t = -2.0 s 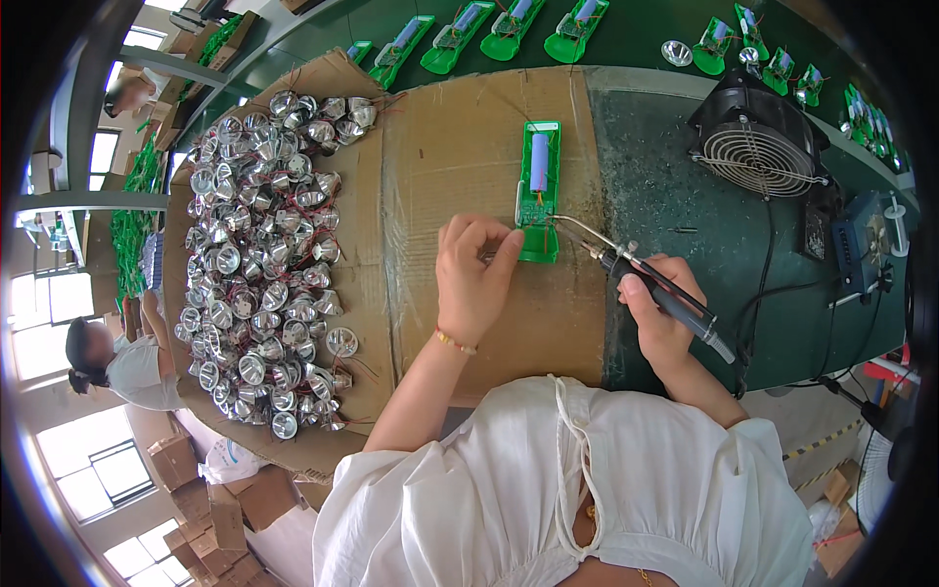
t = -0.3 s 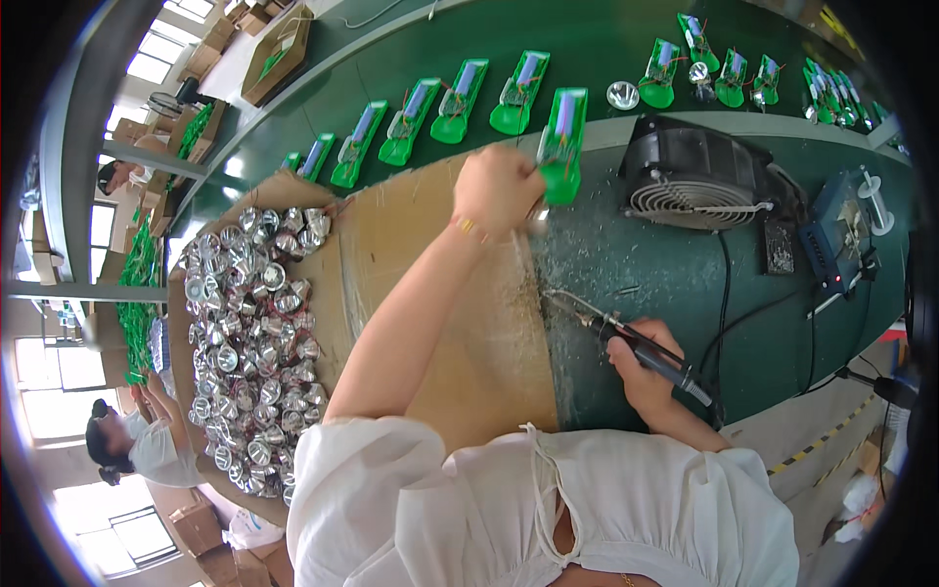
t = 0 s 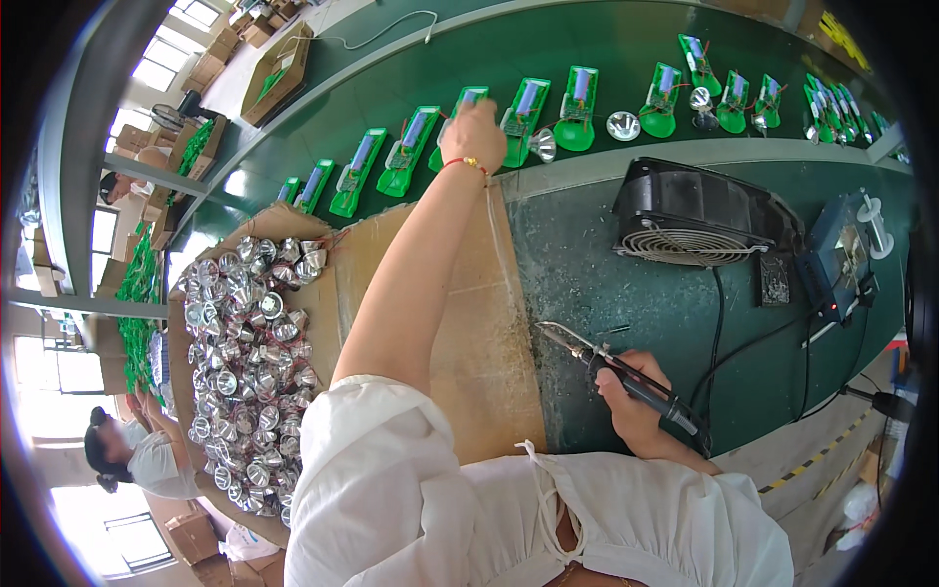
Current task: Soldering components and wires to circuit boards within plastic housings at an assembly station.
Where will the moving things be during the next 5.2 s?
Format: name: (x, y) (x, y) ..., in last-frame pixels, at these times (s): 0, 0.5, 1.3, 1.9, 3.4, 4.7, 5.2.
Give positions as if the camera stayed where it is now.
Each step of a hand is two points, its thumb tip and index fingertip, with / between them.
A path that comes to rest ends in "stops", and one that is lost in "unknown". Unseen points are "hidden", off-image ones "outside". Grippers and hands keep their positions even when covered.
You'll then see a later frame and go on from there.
soldering iron: (640, 386) (648, 374) (642, 393) (577, 435) (578, 423) (635, 398) (623, 408)
green housing with battery: (462, 123) (485, 299) (481, 349) (481, 349) (481, 349) (488, 312) (580, 136)
green housing with battery: (408, 150) (408, 150) (408, 150) (408, 150) (408, 150) (408, 150) (462, 127)
silver reflector with wires: hidden hidden (376, 393) hidden hidden (463, 393) (548, 176)
left hand: (502, 125)/(498, 111) (455, 333)/(447, 342) (374, 337)/(376, 330) (465, 392)/(460, 393) (465, 389)/(462, 392) (478, 344)/(475, 348) (489, 134)/(477, 138)
right hand: (600, 372)/(612, 366) (617, 359)/(626, 354) (603, 374)/(613, 366) (539, 427)/(551, 417) (538, 411)/(548, 401) (602, 382)/(608, 376) (579, 395)/(590, 388)

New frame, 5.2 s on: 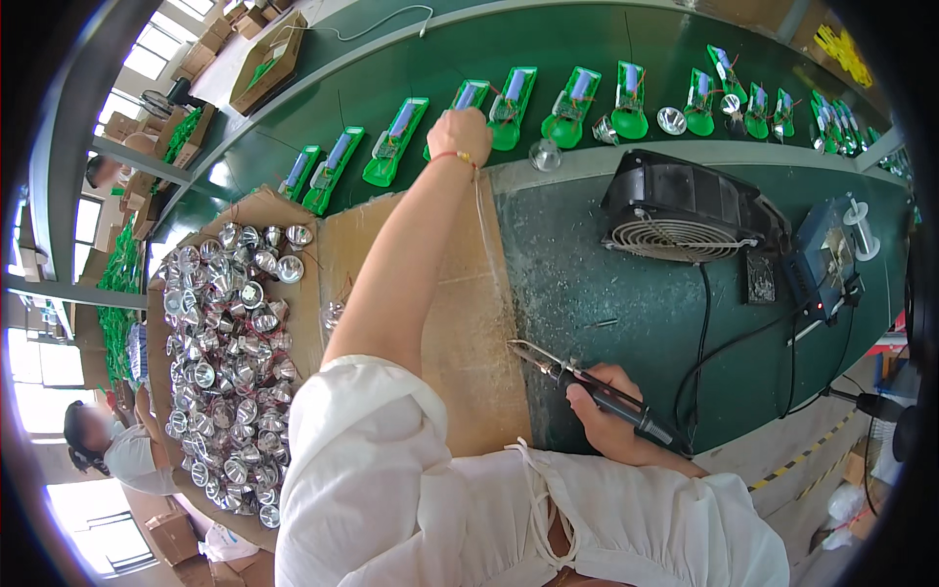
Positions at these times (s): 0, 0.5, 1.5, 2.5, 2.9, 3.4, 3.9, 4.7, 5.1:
soldering iron: (613, 401) (625, 385) (586, 412) (593, 409) (596, 410) (597, 414) (600, 411) (623, 395) (616, 400)
green housing with battery: (461, 117) (478, 328) (478, 328) (478, 328) (478, 328) (478, 328) (478, 328) (514, 238) (587, 113)
green housing with battery: (395, 141) (395, 141) (395, 141) (395, 141) (395, 141) (395, 141) (395, 141) (395, 141) (467, 115)
silver reflector with wires: (333, 316) (333, 316) hidden hidden (443, 425) hidden hidden (496, 333) (555, 150)
left hand: (487, 126)/(475, 130) (442, 360)/(433, 372) (462, 373)/(457, 379) (464, 372)/(457, 379) (458, 375)/(453, 379) (475, 377)/(468, 378) (475, 376)/(468, 378) (481, 282)/(479, 288) (503, 112)/(489, 113)
right hand: (570, 387)/(580, 381) (592, 369)/(601, 362) (543, 401)/(556, 391) (555, 395)/(566, 386) (559, 398)/(569, 388) (553, 400)/(563, 392) (567, 398)/(576, 387) (581, 375)/(591, 371) (574, 384)/(584, 378)

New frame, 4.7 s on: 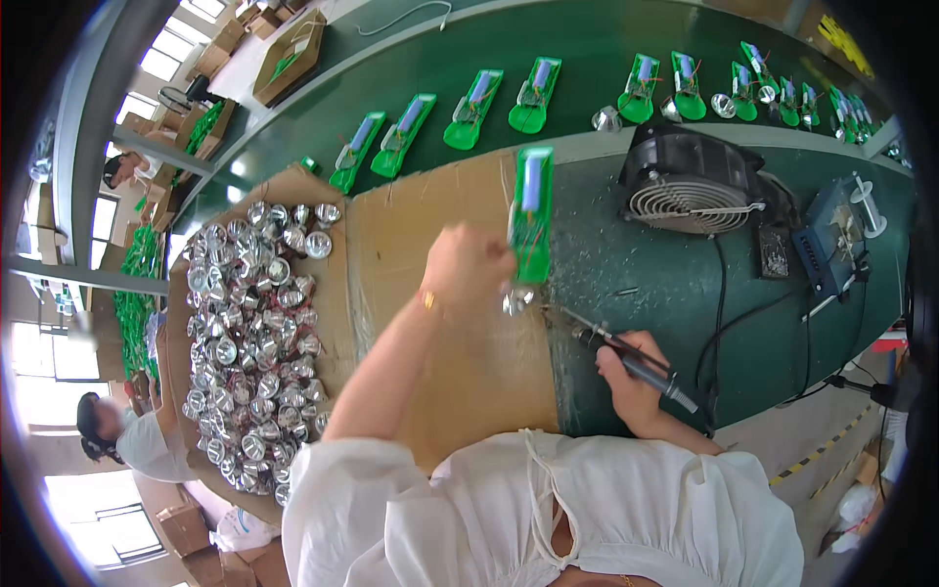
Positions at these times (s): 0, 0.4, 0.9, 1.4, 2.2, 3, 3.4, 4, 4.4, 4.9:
soldering iron: (641, 368) (634, 373) (650, 362) (652, 360) (608, 375) (623, 378) (617, 377) (620, 382) (627, 380) (650, 375)
green housing with battery: (531, 213) (597, 97) stops
green housing with battery: (472, 109) (481, 108) (515, 290) (515, 290) (515, 290) (515, 290) (515, 290) (515, 290) (515, 290) (493, 309)
silver reflector with wires: (516, 301) (569, 131) stops
silver reflector with wires: hidden hidden hidden (364, 283) (469, 404) (469, 404) (476, 405) stops
left hand: (501, 259)/(498, 265) (516, 101)/(503, 103) (436, 274)/(427, 284) (372, 252)/(370, 248) (488, 347)/(482, 356) (489, 347)/(486, 355) (498, 348)/(490, 354) (497, 347)/(487, 353) (497, 347)/(487, 353) (476, 348)/(473, 352)
right hand: (599, 349)/(609, 345) (592, 358)/(602, 352) (619, 342)/(626, 335) (619, 338)/(625, 332) (566, 362)/(578, 355) (581, 364)/(592, 354) (576, 363)/(587, 356) (579, 367)/(590, 358) (588, 365)/(598, 355) (609, 352)/(617, 346)

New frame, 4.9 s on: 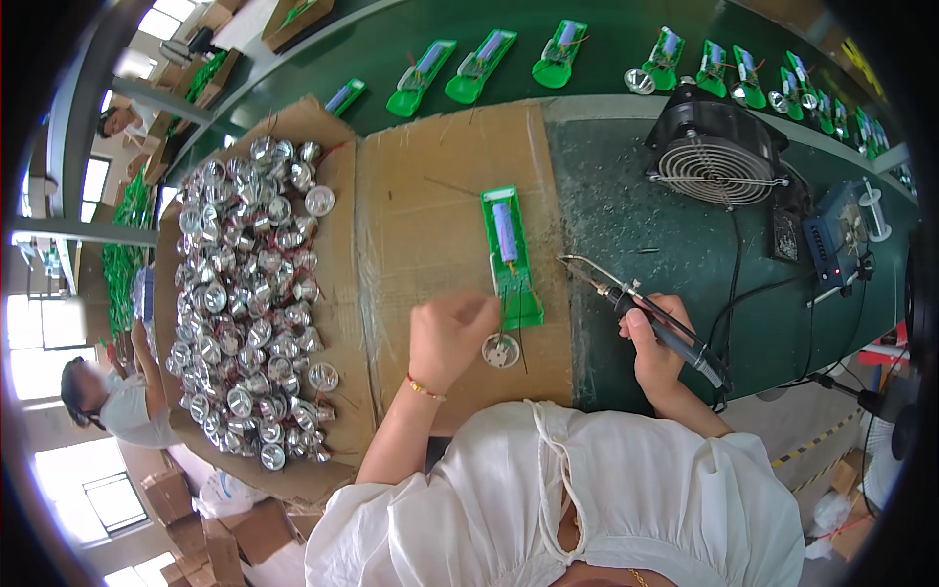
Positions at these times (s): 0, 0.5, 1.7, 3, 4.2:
soldering iron: (669, 336) (649, 330) (664, 322) (667, 315) (639, 348)
green housing with battery: (509, 257) (631, 58) stops
green housing with battery: (559, 53) (573, 43) (516, 228) (504, 235) (508, 269)
silver reflector with wires: (500, 351) (604, 93) stops
silver reflector with wires: (318, 201) (318, 201) (314, 223) hidden hidden
silver reflector with wires: hidden hidden (352, 215) (410, 221) (410, 221)
left hand: (490, 296)/(485, 301) (568, 54)/(553, 61) (360, 213)/(347, 210) (503, 284)/(496, 286) (497, 317)/(491, 319)
right hand: (630, 309)/(637, 304) (608, 309)/(619, 305) (631, 296)/(637, 292) (633, 289)/(634, 285) (594, 331)/(601, 322)

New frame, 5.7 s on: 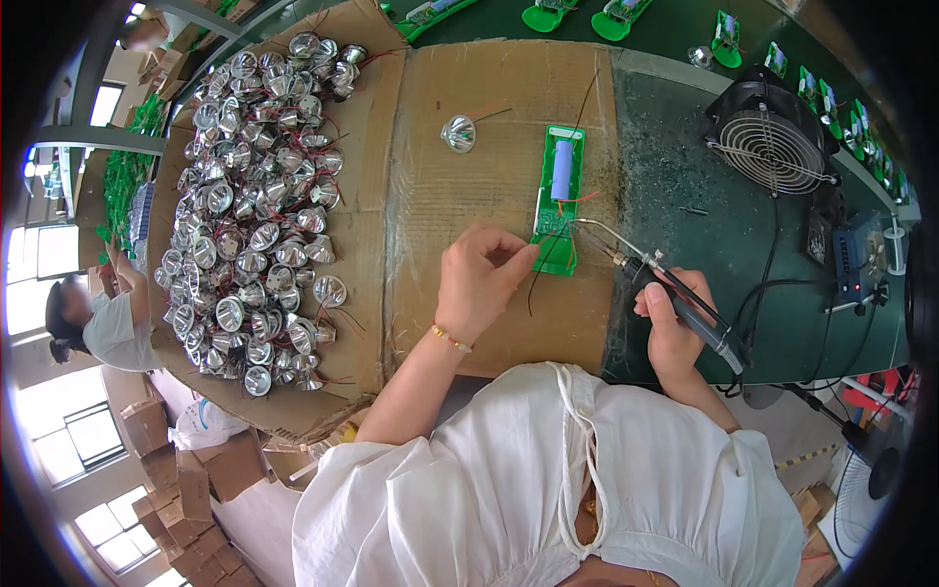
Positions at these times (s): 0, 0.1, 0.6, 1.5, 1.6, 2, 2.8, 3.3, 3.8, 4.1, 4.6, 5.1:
soldering iron: (687, 310) (687, 311) (666, 298) (712, 285) (707, 286) (694, 289) (706, 278) (713, 294) (675, 289) (682, 289) (693, 300) (694, 297)
green housing with battery: (559, 200) (559, 200) (559, 200) (562, 189) (564, 141) outside outside stops
silver reflector with wires: hidden hidden hidden (540, 280) (550, 224) (547, 150) (531, 12) stops
left hand: (528, 247)/(520, 253) (523, 240)/(517, 245) (537, 240)/(529, 244) (529, 242)/(523, 248) (527, 195)/(526, 203) outside (529, 194)/(514, 190) (504, 160)/(502, 170) (550, 208)/(540, 211) (552, 205)/(541, 209) (530, 224)/(533, 209) (554, 207)/(546, 200)
right hand: (650, 284)/(658, 276) (649, 284)/(657, 276) (629, 273)/(637, 268) (689, 254)/(690, 248) (682, 253)/(687, 249) (663, 262)/(674, 260) (680, 243)/(683, 240) (681, 261)/(687, 255) (636, 258)/(647, 256) (643, 257)/(652, 253) (662, 268)/(667, 262) (655, 264)/(662, 257)

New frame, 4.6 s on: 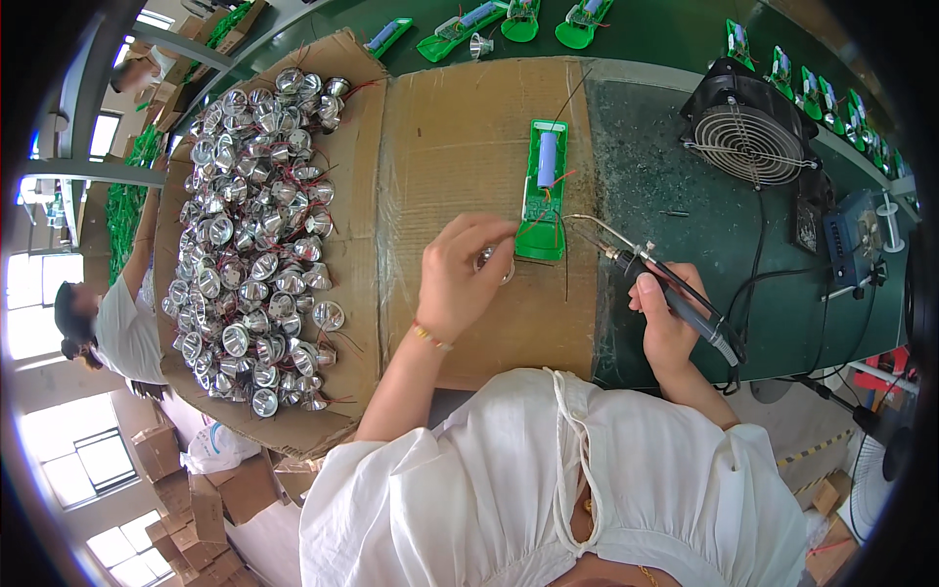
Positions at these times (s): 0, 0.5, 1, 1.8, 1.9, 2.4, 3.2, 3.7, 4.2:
soldering iron: (676, 302) (677, 299) (658, 292) (681, 303) (684, 305) (661, 286) (678, 287) stops
green housing with battery: (544, 191) (544, 191) (544, 191) (544, 191) (544, 191) (544, 191) (548, 187) (646, 79) (681, 45)
silver reflector with wires: (496, 264) hidden hidden (500, 277) (497, 274) (501, 275) (507, 277) (597, 130) (628, 42)
left hand: (510, 241)/(512, 227) (534, 223)/(526, 216) (535, 224)/(524, 221) (522, 223)/(518, 217) (510, 240)/(513, 227) (534, 227)/(521, 233) (527, 219)/(515, 229) (603, 88)/(596, 92) (617, 35)/(601, 41)
right hand: (643, 273)/(648, 267) (635, 270)/(643, 263) (619, 264)/(628, 261) unknown

